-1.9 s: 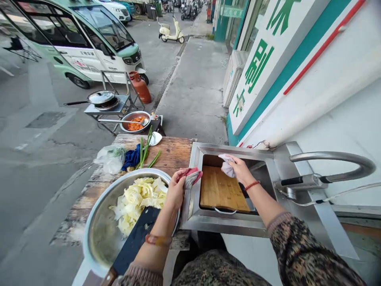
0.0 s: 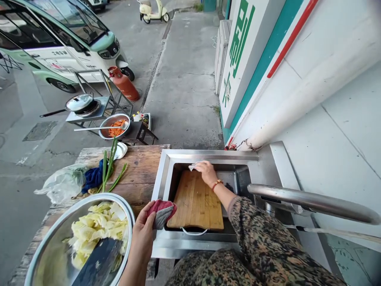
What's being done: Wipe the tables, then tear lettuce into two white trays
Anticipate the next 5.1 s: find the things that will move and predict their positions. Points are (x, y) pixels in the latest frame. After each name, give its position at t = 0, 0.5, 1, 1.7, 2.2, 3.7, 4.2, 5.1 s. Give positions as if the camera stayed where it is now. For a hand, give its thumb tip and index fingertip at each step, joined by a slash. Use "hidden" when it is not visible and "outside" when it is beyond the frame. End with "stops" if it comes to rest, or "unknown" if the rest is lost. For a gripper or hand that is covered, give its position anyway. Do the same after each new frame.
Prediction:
white cloth: (194, 166) (210, 156) (248, 222) (174, 254) hidden hidden (137, 222) (116, 257)
red and grey cloth: (162, 212) (169, 212) (183, 222) (155, 258) outside hidden (143, 204) (112, 254)
left hand: (158, 210)/(155, 202) (166, 208)/(163, 199) (179, 218)/(177, 206) (148, 258)/(150, 237) outside/(98, 279) outside/(100, 285) outside/(91, 274) (114, 262)/(117, 236)
right hand: (201, 169)/(194, 170) (216, 166)/(209, 161) (261, 232)/(248, 224) (179, 258)/(170, 253) unknown

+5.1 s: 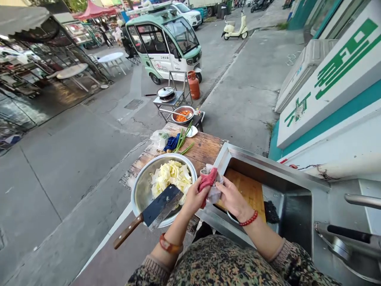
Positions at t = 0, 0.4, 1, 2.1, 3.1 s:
white cloth: (214, 184) (235, 174) (229, 180) (227, 163) (227, 163)
red and grey cloth: (207, 183) (204, 186) (207, 176) (222, 193) (227, 194)
left hand: (211, 187)/(209, 175) (209, 180)/(207, 176) (210, 178)/(215, 176) (221, 187)/(223, 182) (212, 177)/(213, 173)
right hand: (217, 182)/(212, 173) (243, 171)/(236, 165) (240, 177)/(238, 177) (227, 185)/(222, 179) (243, 195)/(244, 195)

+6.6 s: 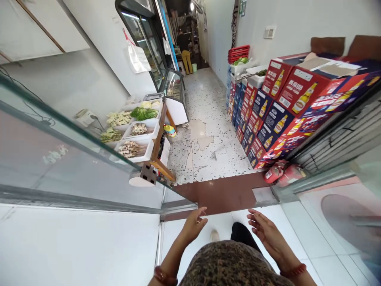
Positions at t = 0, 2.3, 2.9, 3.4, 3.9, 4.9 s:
left hand: (205, 220)/(207, 209) (221, 74)/(220, 80) (227, 64)/(228, 69) (231, 60)/(232, 65) (242, 59)/(245, 58) (245, 60)/(249, 57)
right hand: (254, 213)/(250, 210) (246, 62)/(245, 65) (241, 67)/(245, 70) unknown

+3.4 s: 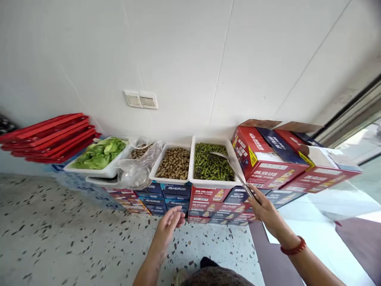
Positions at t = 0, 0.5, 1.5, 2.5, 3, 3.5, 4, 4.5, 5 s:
metal slotted ladle: (230, 169) (227, 161) hidden (237, 173) (240, 176) (243, 180) (236, 174) (231, 169) (230, 162)
left hand: (181, 211)/(182, 208) (195, 181)/(192, 173) (199, 176)/(193, 165) (204, 173)/(200, 159) (204, 173)/(199, 158) (205, 173)/(198, 158) (205, 172)/(198, 156) (203, 177)/(197, 161) (203, 180)/(197, 164)

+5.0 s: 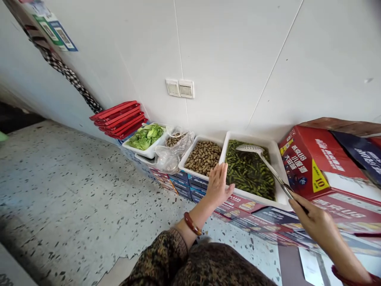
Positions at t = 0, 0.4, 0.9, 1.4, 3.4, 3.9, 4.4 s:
metal slotted ladle: (270, 167) (273, 179) (286, 188) stops
clear plastic bag of peanuts: (172, 150) (172, 150) (172, 150) (172, 150) (172, 145) (173, 145) (172, 141)
left hand: (232, 185)/(228, 164) (210, 190)/(208, 169) (153, 186)/(159, 172) (149, 165)/(154, 155) (165, 125)/(171, 118) (173, 126)/(180, 122) (167, 127)/(177, 119)
right hand: (288, 203)/(284, 192) (264, 206)/(268, 194) (179, 181)/(181, 174) (190, 161)/(188, 156) (172, 142)/(171, 144) (173, 143)/(174, 143) (173, 139)/(173, 138)

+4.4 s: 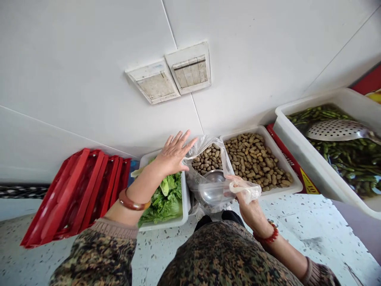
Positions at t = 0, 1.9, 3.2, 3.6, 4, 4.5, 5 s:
right hand: (234, 185)/(225, 179) (232, 172)/(235, 156) (205, 168)/(205, 167) (212, 154)/(213, 168) (212, 160)/(210, 164) (216, 160)/(214, 160) (216, 149)/(213, 140)

